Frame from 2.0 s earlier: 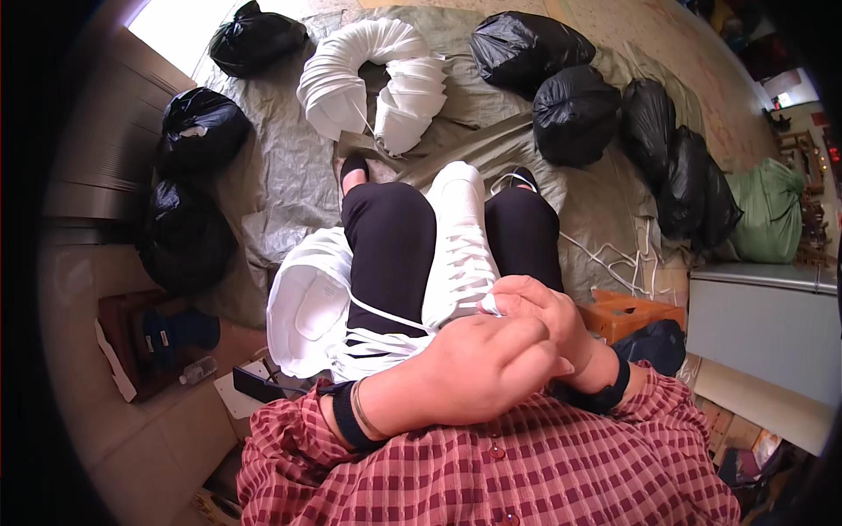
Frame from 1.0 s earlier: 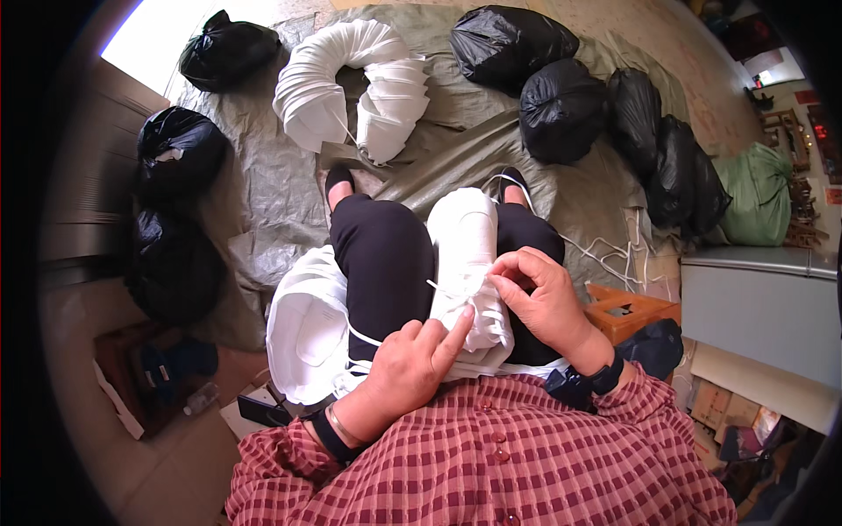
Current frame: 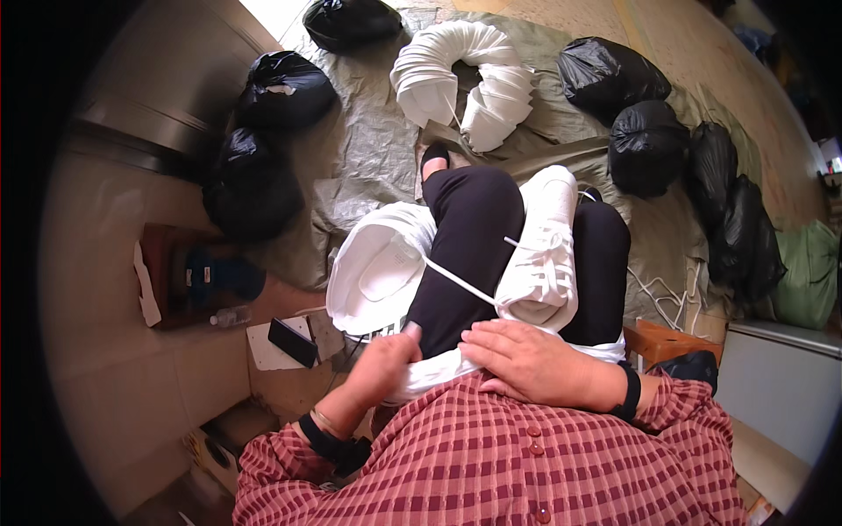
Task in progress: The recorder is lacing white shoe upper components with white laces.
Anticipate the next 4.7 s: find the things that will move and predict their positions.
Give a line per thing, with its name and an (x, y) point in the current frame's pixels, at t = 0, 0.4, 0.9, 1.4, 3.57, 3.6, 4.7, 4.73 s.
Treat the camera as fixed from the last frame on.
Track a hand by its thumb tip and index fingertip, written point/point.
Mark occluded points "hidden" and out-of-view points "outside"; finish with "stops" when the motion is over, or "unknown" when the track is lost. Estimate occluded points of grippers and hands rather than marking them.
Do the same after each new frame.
white shoe upper: (376, 274) (364, 257) (555, 289) (441, 277) (551, 246) (551, 247) (546, 256) (546, 256)
left hand: (409, 329)/(410, 353) (333, 277)/(348, 295) (530, 356)/(491, 346) (417, 262)/(420, 265) (496, 287)/(499, 248) (495, 289)/(498, 253) (536, 360)/(545, 345) (539, 359)/(548, 344)
right hand: (483, 387)/(468, 349) (449, 404)/(440, 368) (481, 343)/(474, 311) (468, 339)/(455, 309) (553, 309)/(590, 264) (551, 309)/(587, 264) (565, 354)/(568, 350) (564, 355)/(568, 351)

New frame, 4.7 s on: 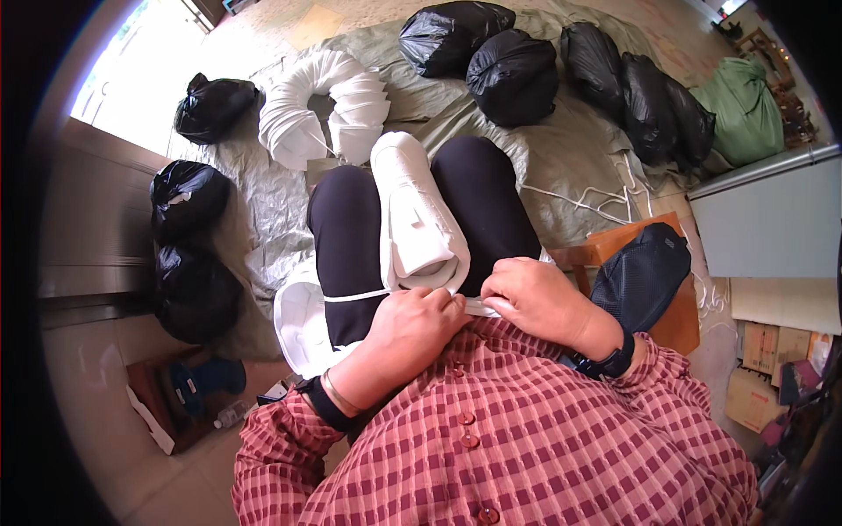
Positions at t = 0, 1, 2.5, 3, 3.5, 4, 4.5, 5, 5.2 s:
white shoelace: (476, 306) (463, 216) (349, 171) stops
left hand: (462, 318)/(462, 300) (292, 228)/(306, 210) (362, 257)/(368, 229) (372, 238)/(373, 221) (374, 227)/(373, 221) (380, 224)/(378, 223) (406, 222)/(399, 216) (422, 213)/(406, 214) (421, 217)/(416, 203)
right hand: (488, 303)/(491, 297) (626, 168)/(628, 162) (457, 201)/(452, 195) (444, 206)/(443, 201) (440, 199)/(436, 193) (439, 202)/(430, 196) (438, 228)/(435, 190) (440, 201)/(432, 193) (438, 203)/(433, 200)

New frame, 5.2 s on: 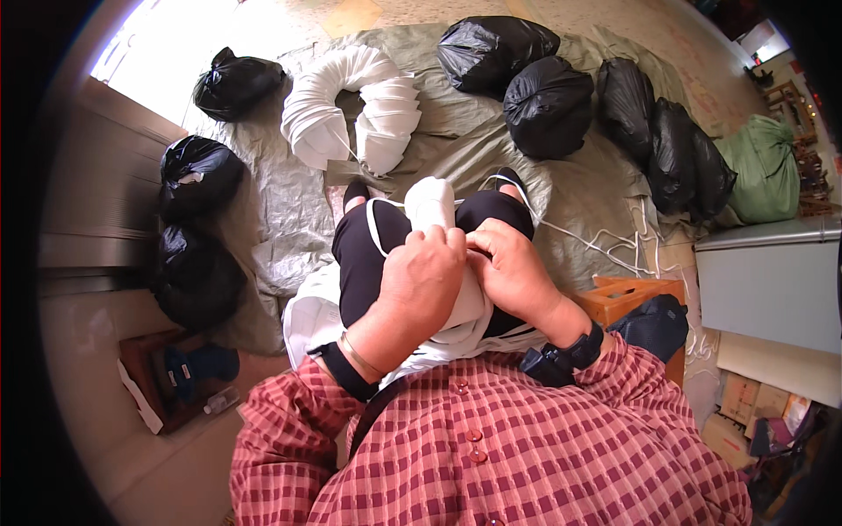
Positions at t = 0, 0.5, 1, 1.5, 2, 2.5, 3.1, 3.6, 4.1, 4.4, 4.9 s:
white shoe upper: (454, 263) (443, 260) (437, 266) (434, 263) (431, 260) (442, 257) stops
white shoelace: (384, 204) (448, 251) (435, 251) (456, 244) (495, 235) (467, 239) (461, 244) (445, 242) (448, 246) (456, 243) (428, 207)
left hand: (449, 262)/(446, 248) (459, 357)/(456, 354) (410, 270)/(398, 272) (407, 278)/(405, 273) (423, 270)/(419, 271) (444, 285)/(448, 277) (426, 280)/(439, 266) (434, 252)/(432, 248) (440, 257)/(443, 248) (438, 261)/(440, 257) (450, 288)/(451, 285)
right hand: (468, 252)/(463, 247) (467, 264)/(457, 234) (451, 295)/(439, 283) (441, 289)/(437, 278) (434, 264)/(433, 252) (475, 339)/(456, 327) (468, 251)/(464, 245) (453, 251)/(446, 250) (450, 260)/(446, 258) (471, 258)/(483, 241) (447, 225)/(453, 171)

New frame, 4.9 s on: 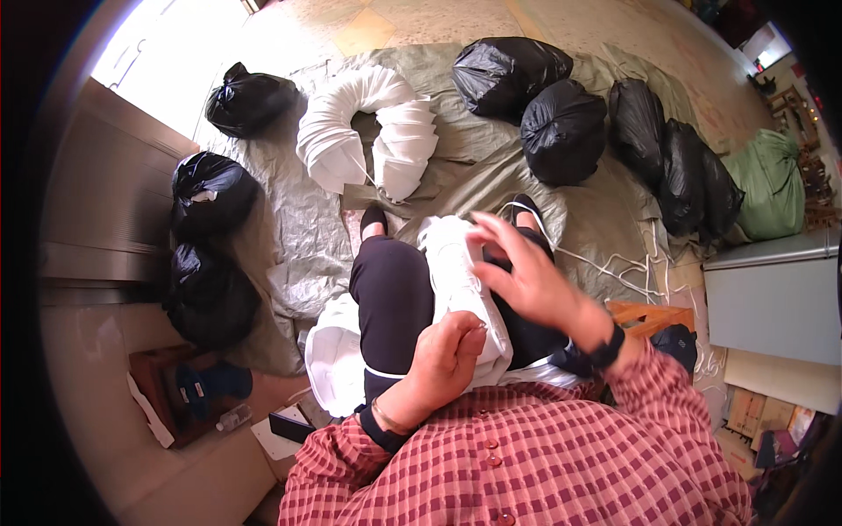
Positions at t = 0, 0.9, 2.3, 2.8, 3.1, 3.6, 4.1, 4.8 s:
white shoelace: (454, 250) (366, 165) (467, 334) (472, 329) (470, 322) (438, 337) (462, 282) (463, 293)
left hand: (476, 329)/(477, 326) (293, 97)/(293, 95) (469, 356)/(477, 328) (470, 351)/(482, 321) (469, 351)/(472, 334) (495, 396)/(489, 387) (413, 350)/(410, 322) (213, 355)/(215, 368)
right hand: (474, 270)/(479, 214) (426, 303)/(454, 216) (485, 290)/(483, 281) (477, 275)/(479, 270) (483, 290)/(482, 292) (471, 272)/(475, 266) (520, 249)/(497, 263) (692, 242)/(693, 245)

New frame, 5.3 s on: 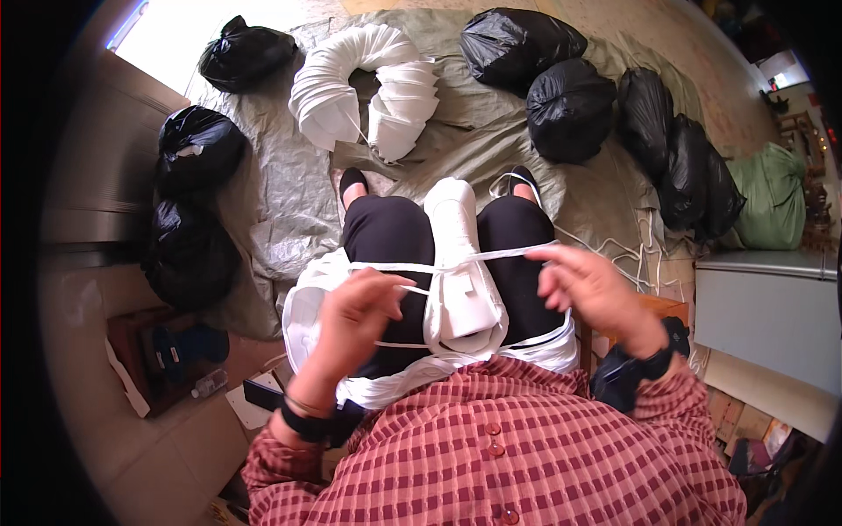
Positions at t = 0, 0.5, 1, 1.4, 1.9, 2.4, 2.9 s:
left hand: (393, 299)/(407, 286) (417, 280)/(419, 271) (418, 275)/(420, 272) (427, 270)/(426, 268) (437, 285)/(426, 264) (433, 278)/(435, 260) (455, 288)/(458, 280)
right hand: (553, 270)/(527, 259) (503, 274)/(496, 259) (499, 270)/(487, 253) (502, 274)/(488, 259) (493, 289)/(499, 254) (491, 279)/(476, 258) (488, 277)/(487, 269)

